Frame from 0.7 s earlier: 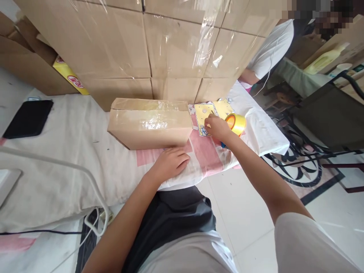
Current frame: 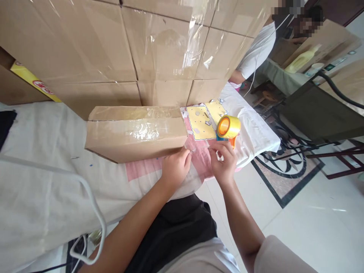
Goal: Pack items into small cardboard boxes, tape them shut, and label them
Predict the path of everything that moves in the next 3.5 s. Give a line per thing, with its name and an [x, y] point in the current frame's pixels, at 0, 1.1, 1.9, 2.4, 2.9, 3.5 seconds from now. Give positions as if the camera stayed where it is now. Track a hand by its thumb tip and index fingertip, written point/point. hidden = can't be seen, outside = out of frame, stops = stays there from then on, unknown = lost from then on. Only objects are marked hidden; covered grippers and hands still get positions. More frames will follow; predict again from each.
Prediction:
taped brown cardboard box: [136, 133] [136, 133] [138, 122] [136, 122] [139, 121] [137, 125]
small white label sticker: [211, 149] [217, 149] [183, 131] [180, 128] [179, 126] [175, 130]
left hand: [188, 152]/[189, 159] [210, 135]/[207, 133] [140, 142]/[133, 121] [142, 143]/[131, 122] [143, 142]/[133, 120] [140, 143]/[129, 122]

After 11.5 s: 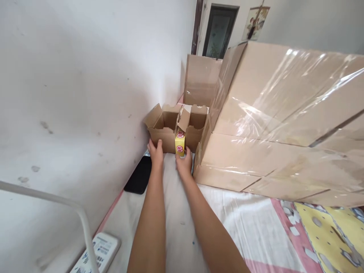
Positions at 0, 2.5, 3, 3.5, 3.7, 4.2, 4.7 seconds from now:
small cardboard box with notched flaps: [163, 130] hidden hidden hidden [268, 242] [308, 271] [301, 264]
yellow snack box: [180, 144] outside hidden [293, 248] outside stops
right hand: [177, 154]/[183, 147] outside outside [275, 238]/[272, 222] [324, 237]/[310, 221] outside/[326, 255] outside/[327, 227]

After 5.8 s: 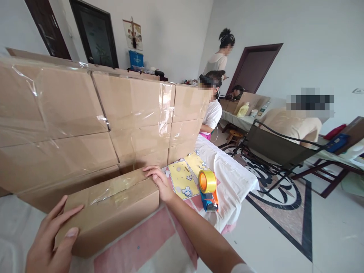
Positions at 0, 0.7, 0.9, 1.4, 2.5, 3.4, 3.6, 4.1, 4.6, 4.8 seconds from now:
small cardboard box with notched flaps: [111, 209] [112, 211] [114, 210] [116, 209] [121, 217] stops
orange and blue tape dispenser with yellow roll: [208, 189] [208, 189] [208, 189] [208, 189] [214, 225] [213, 246] [213, 235] [206, 234] [204, 242] [203, 245]
left hand: [79, 226]/[84, 209] [82, 225]/[83, 210] [81, 225]/[82, 209] [79, 224]/[82, 209] [133, 270]/[135, 254] outside outside outside outside outside
right hand: [154, 175]/[146, 179] [158, 176]/[146, 179] [157, 177]/[146, 178] [191, 178]/[194, 170] [215, 222]/[211, 211] [230, 248]/[208, 236] [234, 235]/[213, 230] [231, 223]/[213, 227] unknown

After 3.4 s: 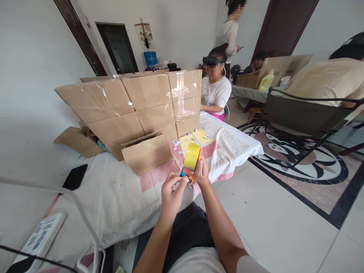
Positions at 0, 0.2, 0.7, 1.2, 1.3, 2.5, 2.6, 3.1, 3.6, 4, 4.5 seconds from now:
orange and blue tape dispenser with yellow roll: [191, 162] [191, 157] [189, 158] [186, 160] [185, 161] [183, 166] [183, 166] [181, 168] [180, 169] [179, 170] [176, 172]
strip of clear tape: hidden [185, 183] [185, 189] [185, 190] [182, 192] [178, 194] [178, 194] [177, 196] [177, 196] [175, 195] [173, 197]
left hand: [184, 178]/[184, 187] [182, 183]/[179, 195] [181, 191]/[178, 204] [179, 188]/[174, 200] [176, 188]/[171, 200] [177, 188]/[168, 201] [177, 189]/[168, 201] [180, 192]/[170, 202] [178, 193]/[170, 202] [173, 189]/[166, 202] [168, 191]/[170, 202]
right hand: [197, 159]/[191, 161] [200, 153]/[193, 157] [201, 151]/[195, 157] unknown

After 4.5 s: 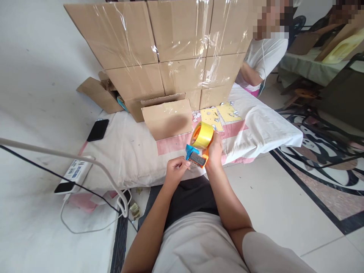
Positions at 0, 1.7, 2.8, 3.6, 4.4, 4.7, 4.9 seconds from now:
orange and blue tape dispenser with yellow roll: [200, 143] [225, 121] [224, 116] stops
strip of clear tape: [193, 167] [175, 148] [183, 104] [152, 90] [153, 96] [151, 102] [149, 106]
left hand: [190, 160]/[189, 171] [174, 152]/[172, 143] [159, 113]/[144, 96] [168, 120]/[161, 109] [150, 115]/[141, 105] [147, 115]/[138, 106] [145, 115]/[140, 107]
right hand: [214, 130]/[210, 134] [239, 112]/[230, 114] [187, 94]/[194, 86] [159, 73]/[156, 76] [158, 95]/[154, 82] [154, 99]/[149, 85] [152, 104]/[146, 90]

